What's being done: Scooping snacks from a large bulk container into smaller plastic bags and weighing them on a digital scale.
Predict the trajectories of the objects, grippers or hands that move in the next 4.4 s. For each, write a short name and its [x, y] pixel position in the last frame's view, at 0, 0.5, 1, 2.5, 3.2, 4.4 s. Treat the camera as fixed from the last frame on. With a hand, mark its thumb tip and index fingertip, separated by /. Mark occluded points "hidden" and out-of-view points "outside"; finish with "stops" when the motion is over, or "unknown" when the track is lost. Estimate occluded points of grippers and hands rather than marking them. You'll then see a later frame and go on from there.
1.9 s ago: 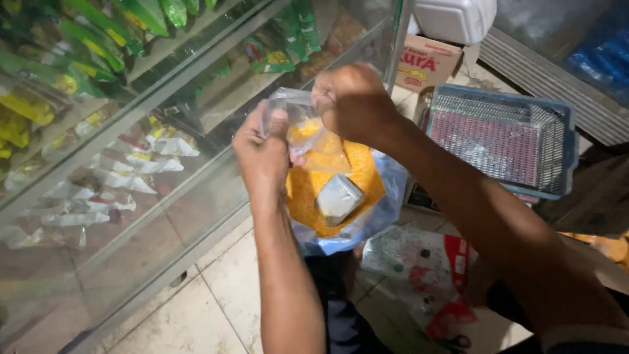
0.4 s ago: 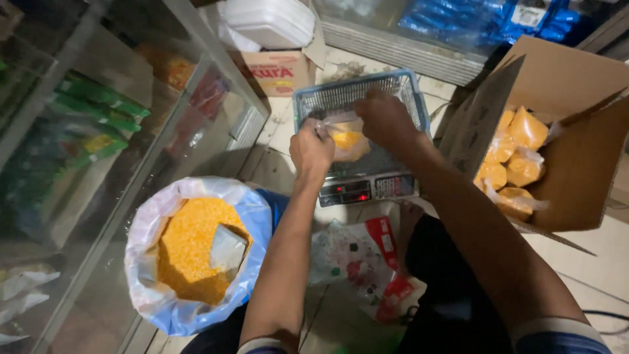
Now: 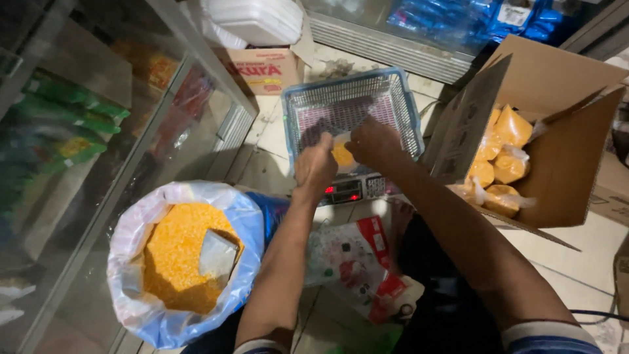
metal scoop: [218, 255] [218, 255] hidden [228, 251] [204, 249] [206, 228]
left hand: [326, 151]/[329, 147] [325, 158]/[324, 153] [236, 183]/[231, 168] outside outside outside
right hand: [350, 141]/[358, 140] [360, 151]/[364, 147] [367, 117]/[356, 121] [233, 237]/[230, 233] [214, 248]/[211, 234] [221, 228]/[219, 199]

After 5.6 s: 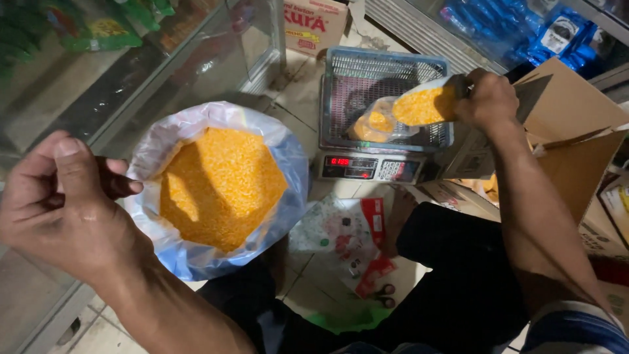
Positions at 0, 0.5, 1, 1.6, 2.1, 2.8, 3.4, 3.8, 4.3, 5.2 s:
metal scoop: [429, 103] [427, 102] [429, 102] [430, 100] [423, 98] [426, 84] [268, 128] [215, 155] [232, 184] [237, 159]
left hand: [65, 142]/[69, 143] [58, 144]/[59, 143] [54, 148]/[56, 142] [48, 150]/[56, 150] [51, 152]/[53, 149] [41, 147]/[47, 144] [32, 152]/[35, 145] [10, 158]/[17, 149] [18, 158]/[23, 149] [21, 156]/[28, 148]
right hand: [455, 104]/[465, 88] [458, 106]/[466, 84] [453, 105]/[466, 80] [463, 100]/[471, 85] [454, 99]/[463, 67] [454, 77]/[465, 57] [312, 106]/[319, 119] [231, 144]/[223, 121] [250, 179]/[246, 156] [274, 155]/[276, 144]

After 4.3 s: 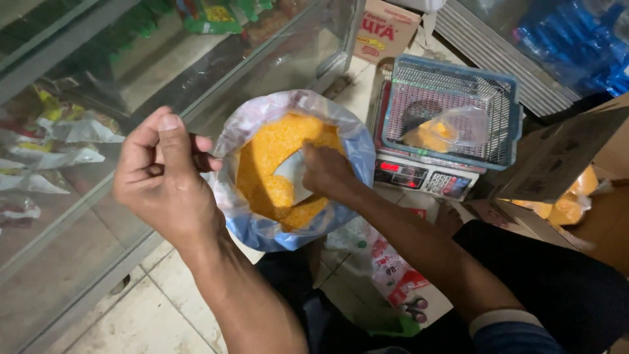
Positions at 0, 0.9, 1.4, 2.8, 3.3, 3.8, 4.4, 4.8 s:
metal scoop: [294, 175] [307, 152] [329, 135] [503, 122] [497, 117] stops
left hand: [167, 121]/[168, 114] [168, 120]/[170, 115] [168, 122]/[169, 115] [195, 118]/[195, 118] [192, 118]/[193, 119] [192, 120]/[193, 118] [189, 121]/[187, 119] [190, 121]/[188, 116]
right hand: [312, 173]/[310, 150] [343, 153]/[346, 143] [365, 139]/[365, 117] [538, 127]/[550, 113] [544, 126]/[548, 97] stops

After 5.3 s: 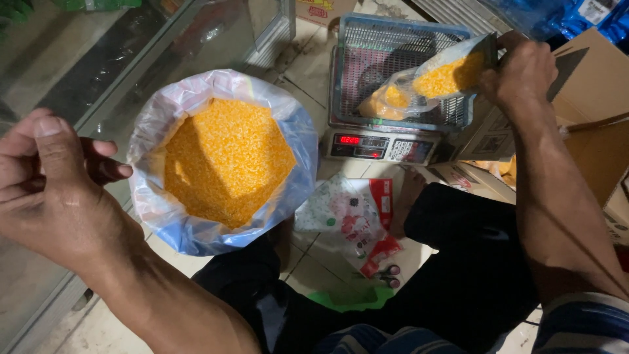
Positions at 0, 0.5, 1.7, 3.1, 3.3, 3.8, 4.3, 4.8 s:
metal scoop: [452, 70] [452, 70] [451, 69] [450, 60] [449, 58] [456, 53] [335, 82] [226, 124]
left hand: [50, 119]/[46, 116] [43, 122]/[49, 119] [45, 118]/[52, 115] [46, 118]/[49, 114] [43, 117]/[53, 114] [40, 110]/[55, 110] [56, 112]/[59, 109] [15, 121]/[19, 114]
right hand: [493, 76]/[500, 41] [487, 75]/[498, 41] [488, 72]/[499, 33] [479, 58]/[488, 39] [480, 56]/[488, 33] [503, 57]/[510, 29] [394, 53]/[389, 48] [250, 123]/[247, 93]

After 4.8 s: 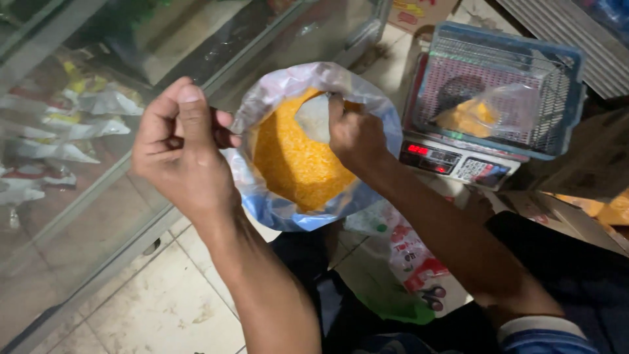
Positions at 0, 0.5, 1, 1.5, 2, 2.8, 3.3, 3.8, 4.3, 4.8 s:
metal scoop: [316, 117] [311, 144] [306, 142] [510, 68] [578, 96] [565, 101] stops
left hand: [189, 90]/[189, 85] [193, 88]/[192, 82] [192, 89]/[192, 81] [207, 91]/[207, 86] [213, 92]/[215, 90] [209, 89]/[211, 84] [209, 86]/[216, 86] [208, 87]/[218, 85] [206, 89]/[213, 83] [202, 89]/[205, 83]
right hand: [338, 120]/[342, 92] [339, 147]/[340, 136] [341, 148]/[345, 137] [554, 87]/[587, 63] [621, 111]/outside [612, 118]/outside [613, 116]/outside [618, 116]/outside [618, 109]/outside [617, 112]/outside

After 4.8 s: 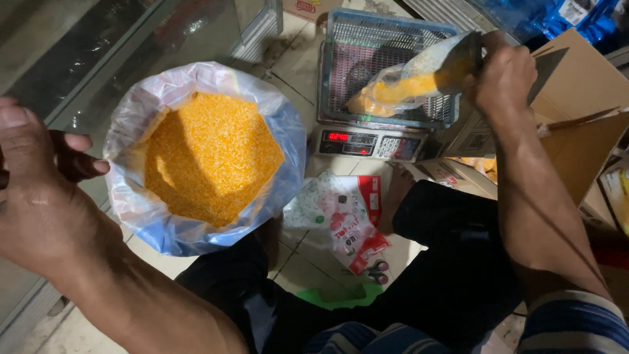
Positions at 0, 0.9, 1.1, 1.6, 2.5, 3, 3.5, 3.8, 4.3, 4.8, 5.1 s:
small clear plastic bag of yellow grains: [380, 94] [380, 94] [380, 94] [380, 94] [380, 94] [380, 94] [392, 93] [392, 92] [367, 102] [423, 86] [361, 178]
metal scoop: [442, 67] [441, 54] [439, 48] [232, 137] [227, 153] stops
left hand: [8, 109]/[18, 100] [14, 105]/[25, 98] [6, 105]/[16, 99] [8, 108]/[9, 104] [26, 103]/[27, 102] [145, 62]/[149, 64] [360, 82]/[340, 69] [375, 83]/[347, 70] [365, 88]/[364, 89] [401, 82]/[405, 59] [340, 174]/[345, 173]
right hand: [481, 74]/[485, 39] [479, 52]/[485, 29] [481, 47]/[489, 24] [260, 125]/[252, 100] [275, 123]/[275, 126] [468, 72]/[478, 57] [417, 86]/[425, 84] [427, 87]/[421, 79] [381, 97]/[387, 90] [470, 81]/[462, 48] [374, 178]/[371, 156]

